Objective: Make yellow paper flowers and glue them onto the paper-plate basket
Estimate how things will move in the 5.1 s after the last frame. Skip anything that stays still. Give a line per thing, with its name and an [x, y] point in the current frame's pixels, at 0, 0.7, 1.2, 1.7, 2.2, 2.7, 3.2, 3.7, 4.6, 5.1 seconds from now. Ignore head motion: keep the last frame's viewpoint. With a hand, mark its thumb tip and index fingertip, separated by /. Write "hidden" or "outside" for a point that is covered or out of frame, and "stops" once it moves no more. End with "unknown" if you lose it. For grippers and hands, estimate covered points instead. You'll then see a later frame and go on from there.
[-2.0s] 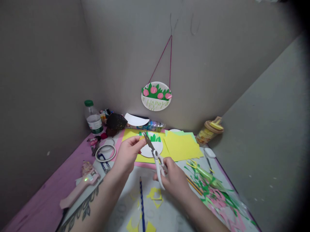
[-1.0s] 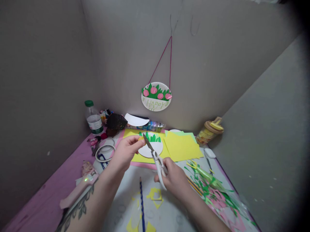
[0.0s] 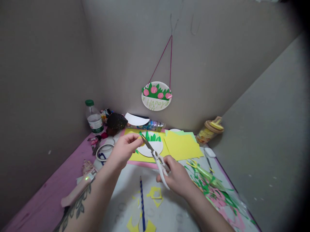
white-handled scissors: [155, 156] [156, 156] [157, 153] [139, 184] [143, 188] stops
small yellow paper flower: [141, 140] [142, 139] [140, 138] [147, 144] [153, 151] [161, 160] [164, 156] [163, 156] [166, 161] [163, 159]
left hand: [145, 140]/[143, 143] [146, 140]/[144, 144] [141, 137]/[140, 141] [147, 144]/[148, 138] [151, 149]/[153, 148] [158, 156]/[161, 156] [161, 156]/[163, 157] [163, 156]/[160, 160] [166, 161]/[164, 162] [164, 159]/[162, 162]
right hand: [160, 175]/[164, 168] [160, 173]/[164, 167] [162, 169]/[166, 165] [152, 195]/[150, 178] [155, 192]/[151, 181] [162, 162]/[164, 164] [165, 158]/[165, 162] [165, 159]/[165, 161] [166, 168]/[163, 168] [164, 160]/[166, 164]

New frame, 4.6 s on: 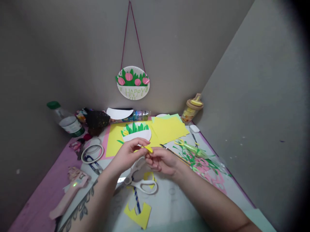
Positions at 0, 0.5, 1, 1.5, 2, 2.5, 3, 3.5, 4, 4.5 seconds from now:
white-handled scissors: [130, 181] [130, 181] [128, 182] [129, 183] [138, 146] [133, 154] [134, 153] stops
small yellow paper flower: [149, 149] [146, 148] [124, 134] [118, 133] [106, 134] [122, 138] [124, 138] [124, 138] [124, 138] [121, 139]
left hand: [148, 149]/[148, 150] [147, 148]/[146, 151] [126, 133]/[125, 135] [121, 131]/[119, 133] [110, 132]/[108, 132] [126, 137]/[120, 138] [128, 138]/[121, 140] [128, 138]/[123, 140] [128, 136]/[128, 139] [127, 137]/[124, 143]
right hand: [150, 155]/[148, 157] [147, 148]/[151, 151] [145, 198]/[142, 183] [148, 190]/[143, 176] [142, 166]/[145, 159] [135, 181]/[139, 166] [142, 178]/[139, 166] [140, 177]/[140, 166] [136, 176]/[142, 165] [136, 176]/[146, 165]

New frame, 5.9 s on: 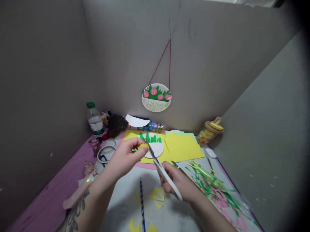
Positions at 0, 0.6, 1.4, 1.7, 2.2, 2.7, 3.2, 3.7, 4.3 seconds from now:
white-handled scissors: [157, 163] [158, 166] [175, 151] [173, 152] [184, 146] stops
small yellow paper flower: [143, 148] [141, 151] [158, 168] [163, 172] [165, 161] [166, 162] [165, 159] stops
left hand: [148, 147]/[145, 153] [145, 153]/[140, 159] [162, 171]/[156, 161] [166, 174]/[160, 160] [160, 161]/[160, 161] [166, 163]/[164, 165] [163, 159]/[161, 162] [165, 161]/[162, 165] [164, 160]/[162, 165]
right hand: [160, 189]/[164, 178] [164, 192]/[167, 179] [165, 171]/[165, 163] [163, 175]/[163, 163] [170, 161]/[175, 158] stops

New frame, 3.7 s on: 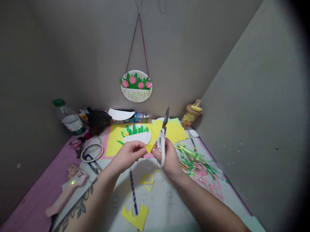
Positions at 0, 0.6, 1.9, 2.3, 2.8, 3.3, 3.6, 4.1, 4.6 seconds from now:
white-handled scissors: [163, 134] [163, 133] [165, 135] [166, 133] [162, 134] [131, 172] [126, 190] [130, 191] [130, 191]
small yellow paper flower: [149, 149] [149, 148] [151, 147] [151, 146] [149, 147] [92, 121] [114, 129] [147, 148] [148, 148]
left hand: [148, 149]/[146, 154] [147, 148]/[146, 153] [150, 149]/[149, 146] [149, 149]/[149, 144] [147, 149]/[147, 146] [93, 124]/[88, 122] [115, 132]/[112, 129] [145, 151]/[144, 145] [147, 148]/[143, 142]
right hand: [152, 149]/[158, 146] [152, 148]/[158, 145] [154, 149]/[160, 146] [153, 147]/[159, 145] [151, 149]/[157, 146] [145, 178]/[144, 169] [143, 196]/[139, 186] [151, 149]/[153, 149] [152, 147]/[153, 150]

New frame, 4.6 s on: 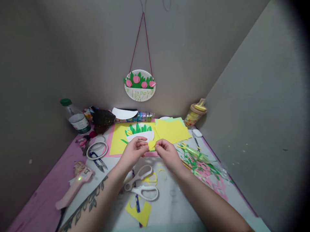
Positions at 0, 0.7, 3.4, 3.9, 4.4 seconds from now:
small yellow paper flower: [152, 146] [153, 144] [148, 167] [150, 166] [150, 159]
left hand: [150, 146]/[147, 141] [137, 150]/[137, 150] unknown
right hand: [156, 146]/[156, 148] [156, 145]/[158, 147] [156, 167]/[153, 170] [157, 165]/[153, 168] [158, 158]/[154, 159]

